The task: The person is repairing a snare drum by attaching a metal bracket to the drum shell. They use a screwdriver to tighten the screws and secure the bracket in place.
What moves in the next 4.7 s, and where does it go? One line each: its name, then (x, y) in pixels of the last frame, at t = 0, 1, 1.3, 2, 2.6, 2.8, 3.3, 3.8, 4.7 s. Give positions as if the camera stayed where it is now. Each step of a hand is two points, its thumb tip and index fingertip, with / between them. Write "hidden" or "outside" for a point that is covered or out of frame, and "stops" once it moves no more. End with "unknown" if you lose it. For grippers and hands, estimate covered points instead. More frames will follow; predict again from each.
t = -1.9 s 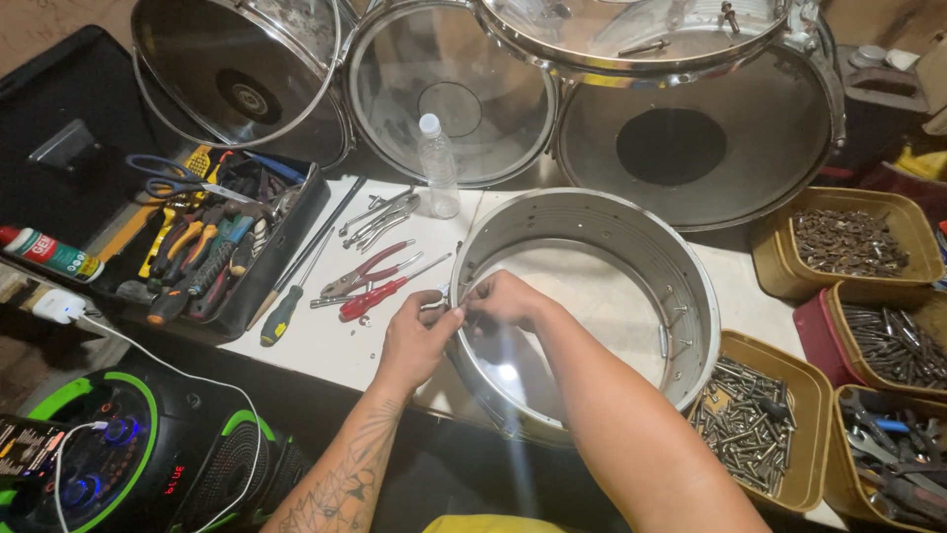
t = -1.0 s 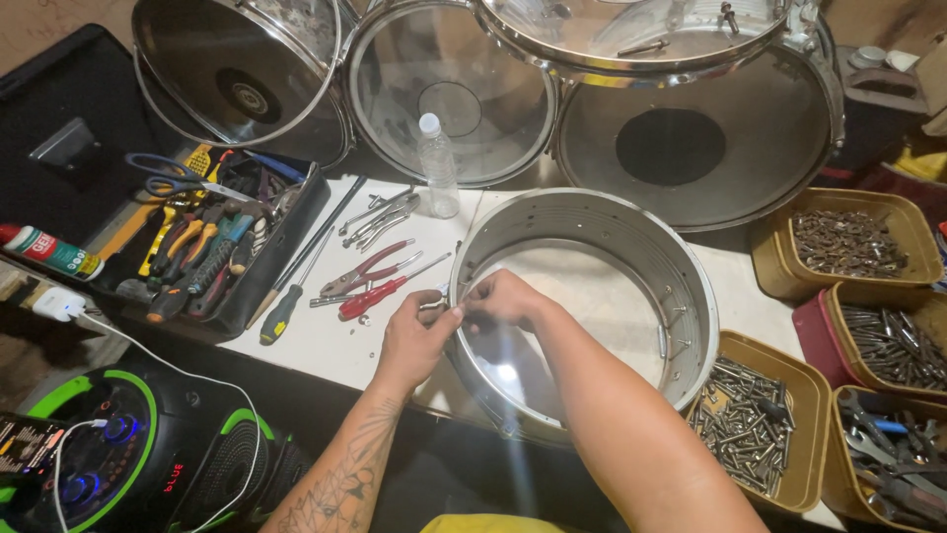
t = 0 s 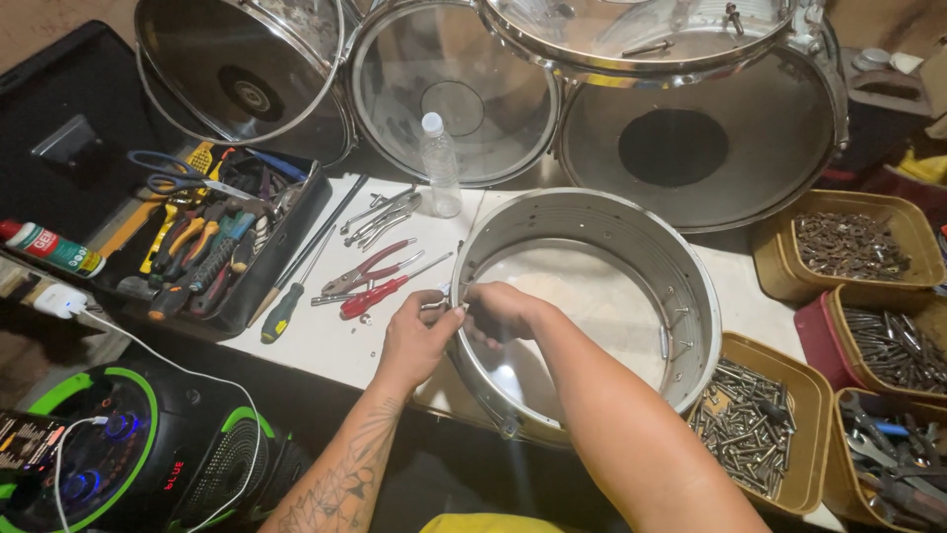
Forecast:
metal snare drum shell: (586, 311) (576, 313) (570, 312) (536, 310) (553, 318) (539, 323) stops
chrome metal bracket: (436, 308) (421, 322) (415, 317) (410, 306) (420, 317) (418, 325) (397, 330) (406, 329) (407, 329)
left hand: (463, 311)/(440, 299) (418, 339)/(416, 331) (420, 329)/(415, 309) (406, 324)/(418, 300) (409, 335)/(414, 321) (409, 334)/(411, 321) (389, 343)/(388, 328) (397, 352)/(400, 336) (399, 350)/(400, 327)
right hand: (461, 303)/(465, 325) (471, 314)/(470, 316) (465, 310)/(478, 319) (439, 316)/(453, 323) (455, 321)/(468, 334) (441, 333)/(457, 348) (457, 344)/(464, 352) (452, 346)/(459, 355) (444, 345)/(457, 357)

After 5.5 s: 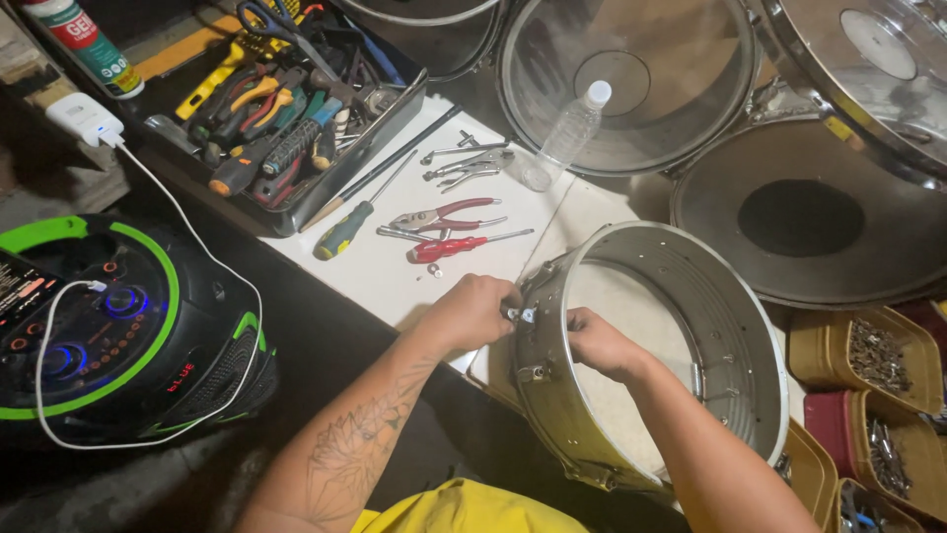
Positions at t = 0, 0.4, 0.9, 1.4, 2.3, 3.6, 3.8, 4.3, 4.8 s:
metal snare drum shell: (653, 357) (652, 358) (652, 357) (651, 356) (669, 359) (670, 367) (664, 365) stops
chrome metal bracket: (513, 312) (514, 316) (506, 314) (504, 312) (504, 319) (545, 330) (545, 330) (537, 328) (534, 326)
left hand: (508, 331)/(516, 307) (507, 335)/(518, 317) (496, 335)/(518, 301) (502, 329)/(516, 300) (558, 370)/(522, 331) (590, 382)/(527, 333) (588, 382)/(526, 333) (570, 375)/(517, 331) (558, 374)/(526, 334)
right hand: (525, 332)/(537, 350) (527, 334)/(535, 351) (527, 335)/(535, 350) (524, 332)/(535, 349) (532, 334)/(536, 343) (549, 329)/(533, 338) (551, 344)/(535, 347) (553, 353)/(539, 343) (573, 349)/(542, 334)

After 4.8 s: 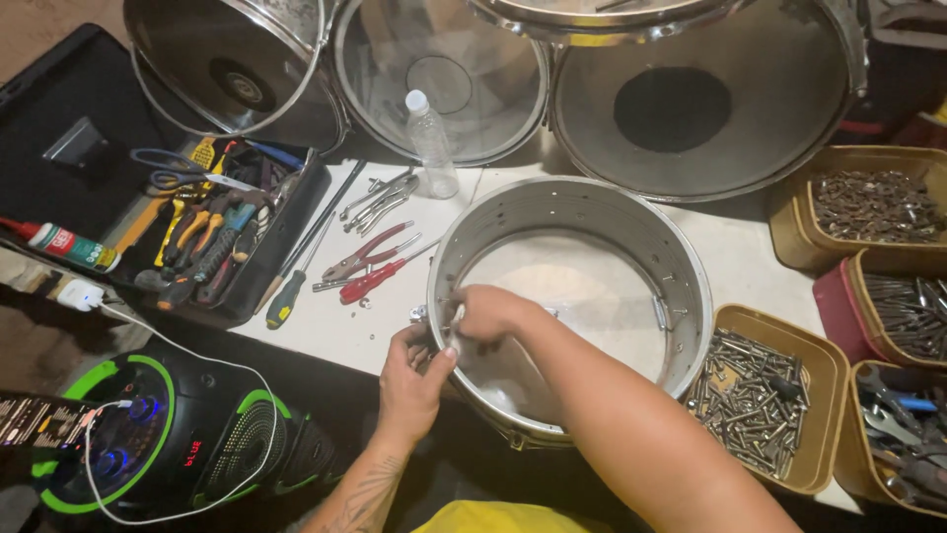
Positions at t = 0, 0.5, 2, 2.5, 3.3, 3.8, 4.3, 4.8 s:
metal snare drum shell: (570, 308) (571, 307) (544, 310) (548, 313) (527, 301) (530, 299) (539, 294) (549, 307)
chrome metal bracket: (420, 318) (416, 319) (398, 325) (396, 331) (376, 333) (376, 334) (379, 333) (393, 327)
left hand: (450, 353)/(426, 328) (453, 352)/(430, 330) (452, 348)/(432, 332) (445, 354)/(429, 333) (416, 363)/(411, 338) (417, 364)/(412, 338) (423, 361)/(416, 337) (446, 353)/(426, 336)
right hand: (468, 326)/(449, 323) (445, 320)/(452, 335) (454, 332)/(453, 339) (459, 334)/(459, 341) (471, 338)/(471, 346) (477, 328)/(477, 337) (491, 322)/(491, 331) (463, 333)/(459, 346)

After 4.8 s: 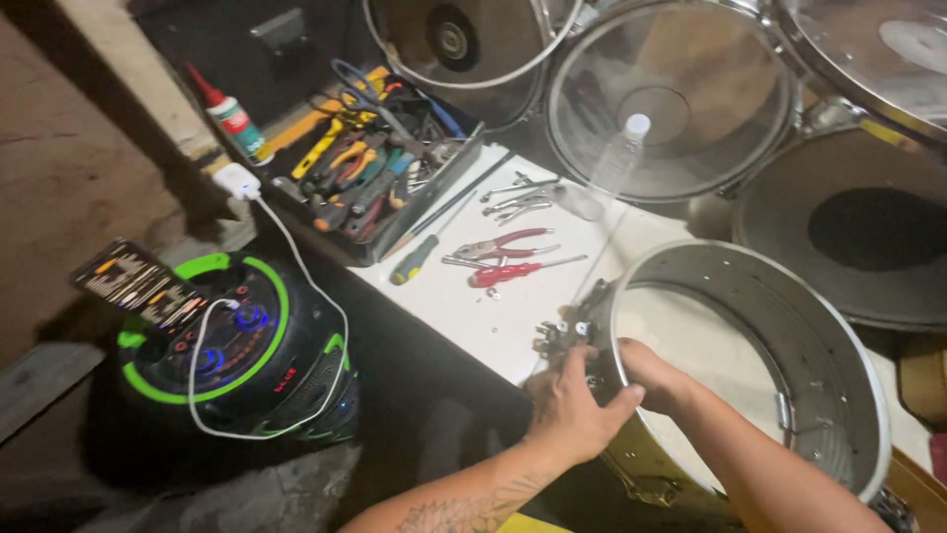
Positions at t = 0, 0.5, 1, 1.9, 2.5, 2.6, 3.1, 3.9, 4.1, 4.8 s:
green and yellow screwdriver: (428, 246) (428, 246) (425, 240) (479, 312) (478, 304) (475, 310) (474, 304) (475, 303) (482, 288) (489, 280)
left hand: (641, 388)/(597, 359) (470, 295)/(466, 282) (419, 266)/(414, 242) (452, 323)/(463, 306) (450, 315)/(465, 297) (447, 322)/(461, 303) (446, 315)/(458, 294) (451, 313)/(460, 290) (473, 280)/(461, 265) (473, 265)/(464, 249)
right hand: (593, 361)/(584, 373) (590, 354)/(592, 369) (599, 343)/(600, 355) (594, 323)/(592, 334) (597, 329)/(593, 342) stops

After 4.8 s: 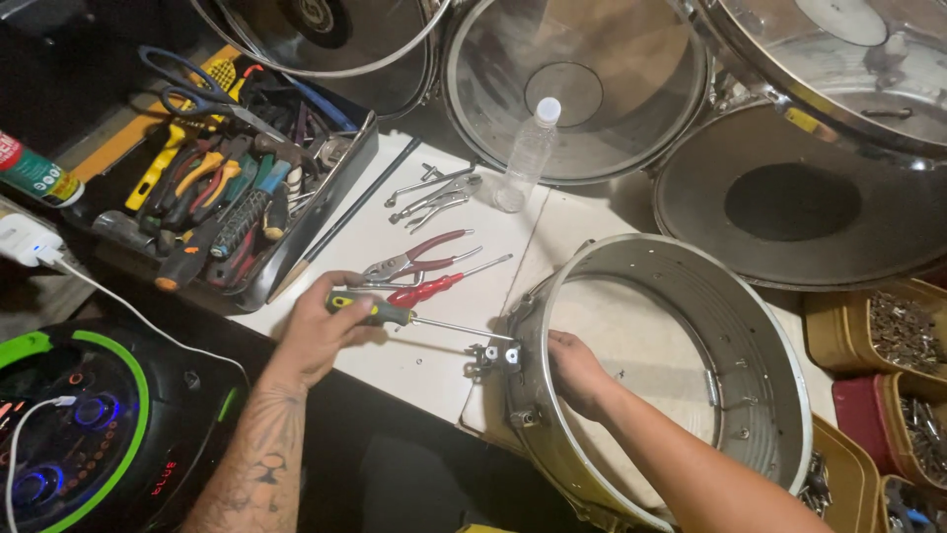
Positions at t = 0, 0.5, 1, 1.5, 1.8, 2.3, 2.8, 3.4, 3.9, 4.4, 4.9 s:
green and yellow screwdriver: (400, 315) (401, 306) (396, 321) (396, 313) (398, 313) (398, 316) (394, 315) (395, 317) (396, 307) (359, 328) (351, 356)
left hand: (376, 305)/(365, 280) (376, 296)/(358, 274) (350, 283)/(345, 312) (358, 283)/(355, 294) (363, 291)/(361, 284) (368, 281)/(350, 301) (361, 288)/(359, 290) (355, 279)/(343, 305) (362, 277)/(359, 276) (304, 303)/(310, 312) (297, 336)/(306, 346)
right hand: (530, 343)/(520, 351) (530, 340)/(518, 349) (530, 340)/(521, 348) (525, 336)/(513, 346) (528, 337)/(514, 346) (522, 332)/(504, 338) (521, 337)/(505, 342) (521, 336)/(507, 341) (519, 337)/(502, 340) (531, 347)/(515, 354) (514, 367)/(525, 379)

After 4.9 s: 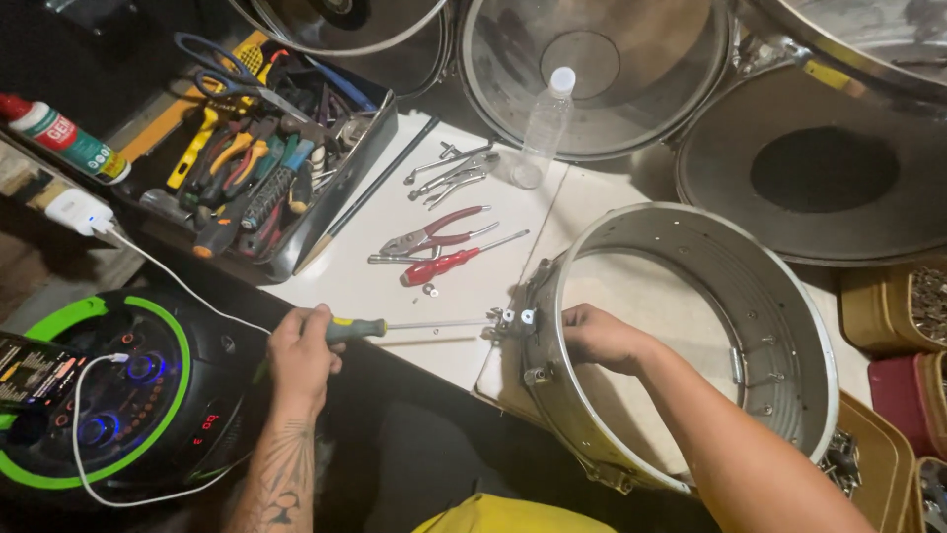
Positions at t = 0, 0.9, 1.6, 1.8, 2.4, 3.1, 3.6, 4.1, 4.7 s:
green and yellow screwdriver: (373, 327) (405, 347) (403, 345) (402, 348) (338, 267) (337, 251) stops
silver socket wrench: (398, 259) (398, 259) (398, 259) (398, 259) (398, 259) (410, 266) (445, 323) (502, 416) (504, 348)
left hand: (323, 308)/(332, 318) (362, 326)/(368, 339) (367, 329)/(366, 326) (367, 337)/(364, 322) (324, 287)/(302, 280) (407, 268)/(411, 272) (377, 280)/(383, 257) (480, 395)/(511, 372) (514, 343)/(499, 370)
right hand: (531, 341)/(542, 354) (527, 334)/(531, 352) (528, 339)/(523, 357) (529, 340)/(523, 356) (529, 342)/(529, 359) (538, 342)/(539, 353) (531, 348)/(535, 357) stops

